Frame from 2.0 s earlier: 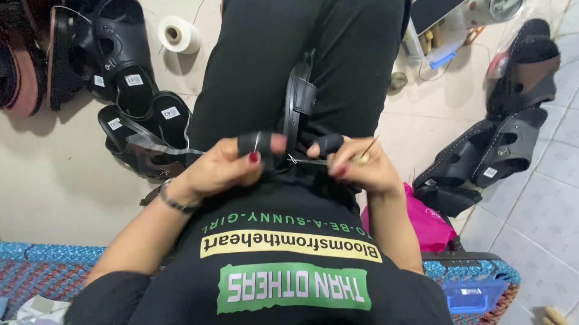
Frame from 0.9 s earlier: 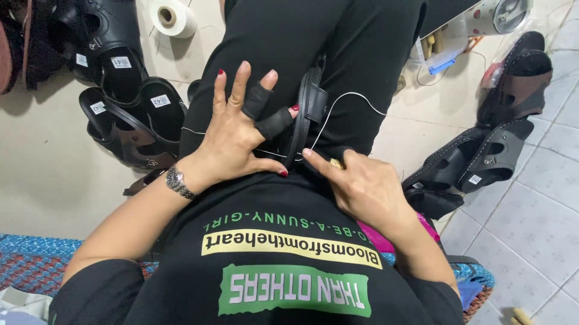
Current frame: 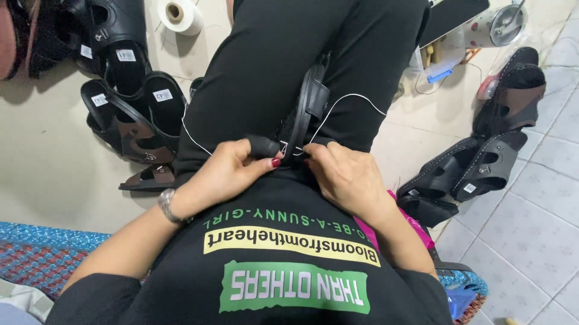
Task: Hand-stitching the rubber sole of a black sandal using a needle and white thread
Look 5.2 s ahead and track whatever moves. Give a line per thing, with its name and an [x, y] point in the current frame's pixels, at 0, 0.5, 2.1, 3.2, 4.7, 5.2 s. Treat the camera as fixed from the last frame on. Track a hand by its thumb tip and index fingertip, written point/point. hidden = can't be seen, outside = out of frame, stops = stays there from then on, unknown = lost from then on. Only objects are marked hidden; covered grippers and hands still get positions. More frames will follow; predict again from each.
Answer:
black sandal with rubber sole: [307, 110] [295, 113] [312, 109] [313, 111] [309, 107] [304, 105]
wooden-handled stitching needle: [317, 158] [340, 182] [527, 186] [346, 160] [318, 149] [341, 169]
white thread: [324, 123] [292, 156] [341, 159] [285, 143] [289, 139] [301, 151]
left hand: [277, 163]/[276, 146] [261, 169]/[243, 123] [269, 159]/[272, 140] [243, 127]/[233, 57] [281, 158]/[278, 145] [304, 172]/[274, 134]
right hand: [310, 160]/[306, 148] [317, 193]/[321, 163] [521, 195]/[543, 180] [344, 171]/[328, 141] [312, 152]/[308, 140] [319, 172]/[317, 164]

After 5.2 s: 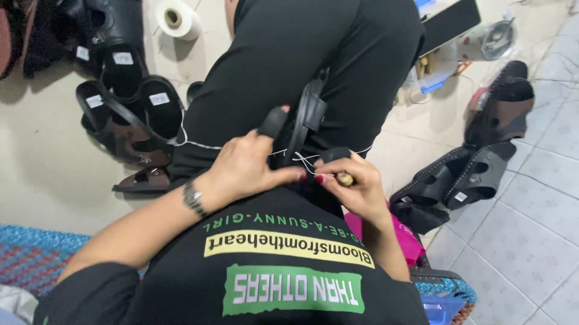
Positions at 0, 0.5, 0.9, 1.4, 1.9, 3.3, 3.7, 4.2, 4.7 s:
black sandal with rubber sole: [306, 116] [312, 125] [319, 128] [319, 128] [319, 128] [319, 112] [314, 110] [314, 110] [320, 114]
wooden-handled stitching needle: [341, 178] [340, 180] [457, 188] [337, 186] [359, 162] [323, 161] [323, 165] [362, 181] [374, 173]
white thread: [302, 160] [312, 171] [321, 170] [307, 172] [311, 174] [308, 159] [291, 154] [314, 159] [324, 162]
left hand: [304, 181]/[276, 143] [297, 188]/[285, 153] [204, 131]/[193, 121] [265, 186]/[247, 187] [258, 203]/[226, 204] [262, 179]/[274, 171] [297, 169]/[266, 160] [308, 178]/[284, 143] [310, 178]/[288, 145]
right hand: [319, 180]/[318, 173] [343, 185]/[336, 177] [470, 178]/[464, 178] [325, 186]/[323, 173] [343, 151]/[344, 154] [316, 171]/[319, 160] [330, 180]/[313, 156] [337, 194]/[341, 183] [361, 175]/[357, 171]

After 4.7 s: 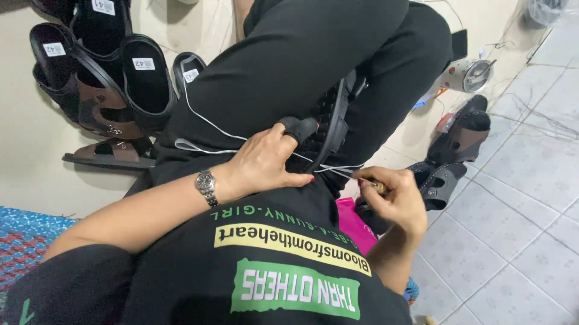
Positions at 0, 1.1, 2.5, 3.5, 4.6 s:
black sandal with rubber sole: [333, 122] [335, 128] [326, 127] [317, 122] [320, 127]
wooden-handled stitching needle: [374, 185] [376, 180] [339, 171] [360, 201] [351, 193]
white thread: [329, 169] [324, 174] [287, 158] [315, 165] [311, 174]
left hand: [312, 183]/[293, 147] [296, 173]/[295, 155] [298, 175]/[316, 122] [298, 177]/[285, 132] [307, 184]/[292, 149]
right hand: [360, 185]/[357, 181] [368, 189]/[354, 189] [328, 178]/[321, 156] [352, 207]/[347, 181] [325, 203]/[329, 200]

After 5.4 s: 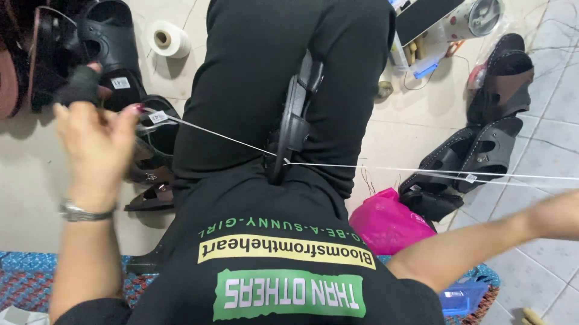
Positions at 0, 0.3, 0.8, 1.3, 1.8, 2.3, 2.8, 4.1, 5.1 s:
black sandal with rubber sole: [295, 117] [302, 114] [308, 112] [299, 118] [299, 114] [303, 114] stops
wooden-handled stitching needle: [353, 174] [360, 171] [357, 128] [331, 160] [319, 159] [312, 155] [363, 191] [528, 186] [356, 130]
white thread: [289, 162] [300, 159] [303, 151] [267, 156] [267, 156] [284, 153] [304, 154] [298, 154] [296, 152]
left hand: [135, 113]/[117, 121] [257, 172]/[252, 159] [261, 197]/[231, 200] [252, 168]/[245, 94] [284, 172]/[288, 115] [264, 166]/[273, 155] [294, 177]/[270, 132] [206, 139]/[201, 122] [228, 137]/[208, 105]
right hand: outside/[567, 178] [356, 182]/[352, 143] [341, 116]/[342, 122] [329, 171]/[305, 146] [319, 164]/[296, 143] [310, 163]/[310, 150] [358, 203]/[349, 172] [434, 145]/[446, 127] [335, 122]/[343, 93]

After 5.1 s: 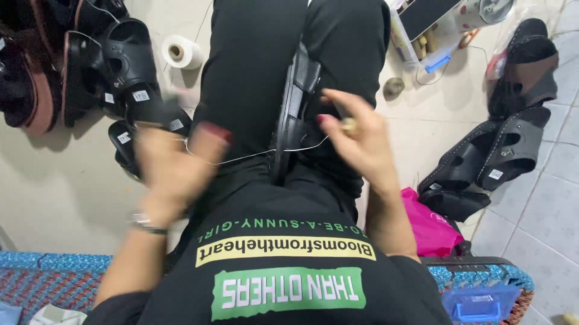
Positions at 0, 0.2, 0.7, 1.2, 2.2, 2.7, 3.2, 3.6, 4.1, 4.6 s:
black sandal with rubber sole: [294, 110] [282, 90] [295, 91] [293, 95] [299, 104] [302, 84] [299, 74] [301, 76] [304, 81] [308, 88]
wooden-handled stitching needle: [347, 125] [304, 125] [342, 140] [319, 144] [312, 159] [319, 153] [301, 141] [301, 142] [340, 169] [338, 191]
white thread: [291, 151] [277, 140] [265, 144] [264, 159] [266, 155] [273, 158] [275, 139] [275, 137] [294, 149] [307, 156]
left hand: [227, 140]/[206, 112] [277, 169]/[255, 157] [197, 171]/[209, 135] [49, 170]/[58, 161] [281, 169]/[278, 124] [253, 175]/[263, 155] [275, 153]/[270, 131] [273, 159]/[271, 146] [280, 174]/[266, 112] [303, 171]/[293, 116]
right hand: [326, 119]/[331, 90] [280, 132]/[281, 95] [329, 156]/[330, 110] [324, 158]/[298, 135] [314, 164]/[290, 146] [316, 155]/[313, 139] [300, 140]/[295, 130] [299, 141]/[295, 129] [317, 171]/[313, 161] [341, 196]/[352, 189]

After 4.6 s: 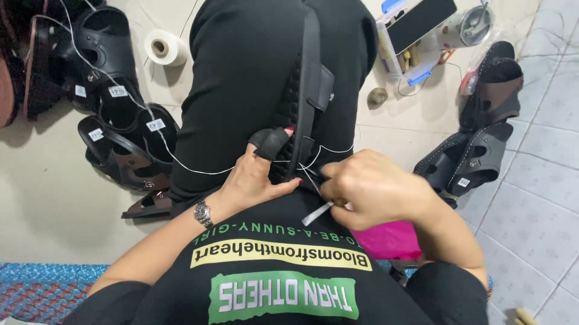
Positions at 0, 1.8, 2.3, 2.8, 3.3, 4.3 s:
wooden-handled stitching needle: [337, 204] [458, 163] [331, 167] [325, 171] [314, 177] [343, 179]
white thread: [306, 169] [271, 159] [268, 168] [268, 168] [278, 176] [297, 163]
left hand: [299, 181]/[292, 128] [123, 123]/[111, 141] [274, 184]/[284, 109] [284, 185]/[288, 112] [261, 178]/[255, 169] [289, 185]/[278, 136]
right hand: [339, 209]/[350, 203] [427, 158]/[439, 142] [326, 178]/[305, 156] [326, 184]/[301, 156] [311, 179]/[313, 168] [314, 188]/[315, 186]

